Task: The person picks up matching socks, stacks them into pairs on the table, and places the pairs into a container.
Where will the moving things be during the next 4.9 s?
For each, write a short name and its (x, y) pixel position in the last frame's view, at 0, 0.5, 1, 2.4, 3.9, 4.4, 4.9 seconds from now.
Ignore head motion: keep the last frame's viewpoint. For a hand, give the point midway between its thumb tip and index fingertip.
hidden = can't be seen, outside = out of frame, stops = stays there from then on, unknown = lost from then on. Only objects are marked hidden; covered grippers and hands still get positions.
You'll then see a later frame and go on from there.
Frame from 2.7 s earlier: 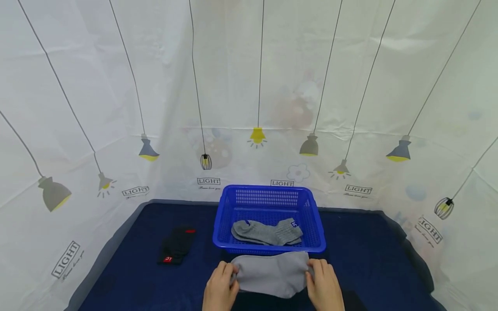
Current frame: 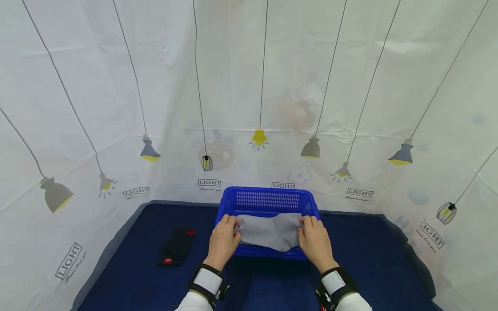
left hand: (238, 226) (240, 218) (243, 215) (249, 214) (245, 215) (253, 223) (252, 231)
right hand: (299, 222) (295, 215) (295, 213) (291, 215) (292, 220) (285, 224) (288, 232)

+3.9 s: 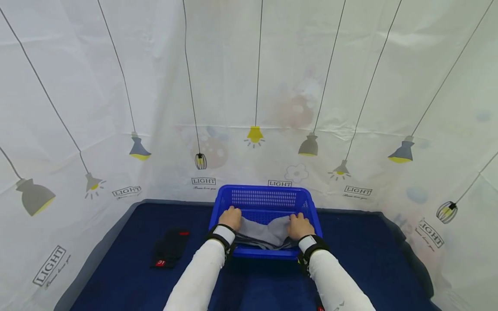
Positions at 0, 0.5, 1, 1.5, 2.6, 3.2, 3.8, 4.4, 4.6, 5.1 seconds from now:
left hand: (240, 215) (249, 223) (248, 231) (249, 233) (249, 224) (247, 246) (241, 271) (239, 286) stops
right hand: (289, 219) (281, 224) (285, 233) (282, 235) (279, 227) (282, 247) (279, 273) (276, 286) (277, 288) (282, 285)

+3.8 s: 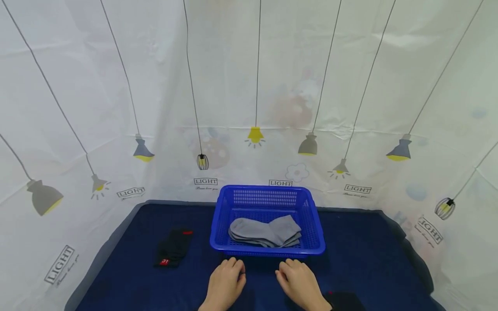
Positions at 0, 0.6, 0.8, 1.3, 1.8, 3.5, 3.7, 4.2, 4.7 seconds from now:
black sock with red marks: (345, 301) (345, 301) (345, 301) (345, 301) (345, 301) (334, 301) (334, 302) (330, 303) (324, 299)
left hand: (243, 268) (241, 283) (241, 285) (240, 285) (241, 285) stops
right hand: (280, 270) (277, 282) (279, 284) (283, 282) (295, 282) (319, 291) (320, 290) (330, 293) (325, 291)

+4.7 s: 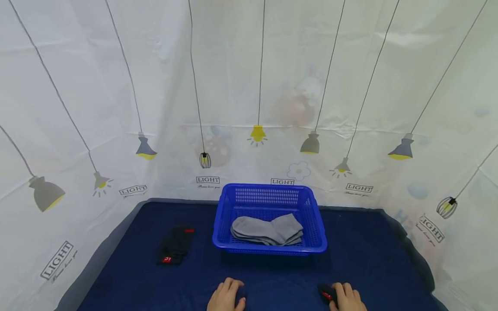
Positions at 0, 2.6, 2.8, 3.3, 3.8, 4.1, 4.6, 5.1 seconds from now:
black sock with red marks: (331, 295) (268, 290) (268, 291) (269, 290) (271, 291) (272, 291) (267, 294) (275, 295)
right hand: (327, 289) (265, 282) (266, 280) (258, 286) (260, 283) (263, 282) (263, 271) (280, 264)

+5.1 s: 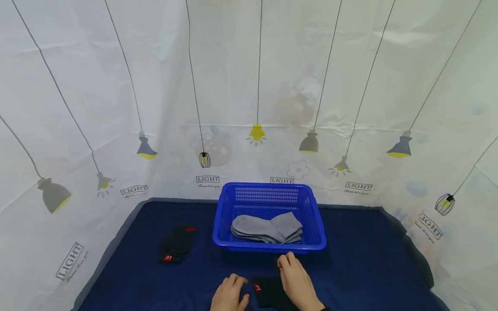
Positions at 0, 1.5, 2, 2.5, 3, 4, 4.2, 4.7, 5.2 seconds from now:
black sock with red marks: (274, 291) (287, 289) (286, 289) (287, 289) (287, 289) (271, 288) (269, 289) (267, 289) (262, 289)
left hand: (249, 284) (258, 285) (262, 288) (265, 291) (264, 292) (243, 285) (241, 287) (240, 286) (234, 289)
right hand: (279, 262) (316, 267) (307, 267) (308, 268) (309, 268) (301, 270) (299, 272) (291, 268) (261, 272)

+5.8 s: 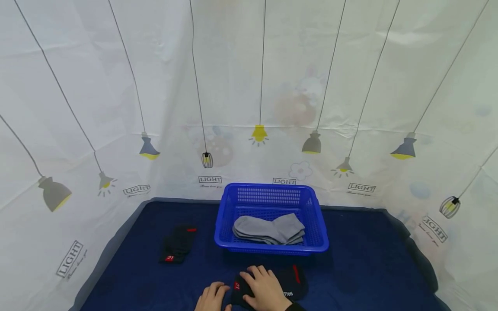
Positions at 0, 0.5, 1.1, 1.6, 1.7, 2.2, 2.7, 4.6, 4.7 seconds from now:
black sock with red marks: (274, 285) (275, 284) (275, 285) (275, 285) (275, 281) (244, 283) (224, 281) (266, 293) (266, 293)
left hand: (233, 291) (231, 289) (229, 289) (227, 290) (226, 290) (224, 289) (219, 286) unknown
right hand: (242, 280) (238, 285) (241, 285) (244, 281) (243, 276) (232, 267) (220, 260) (284, 277) (287, 278)

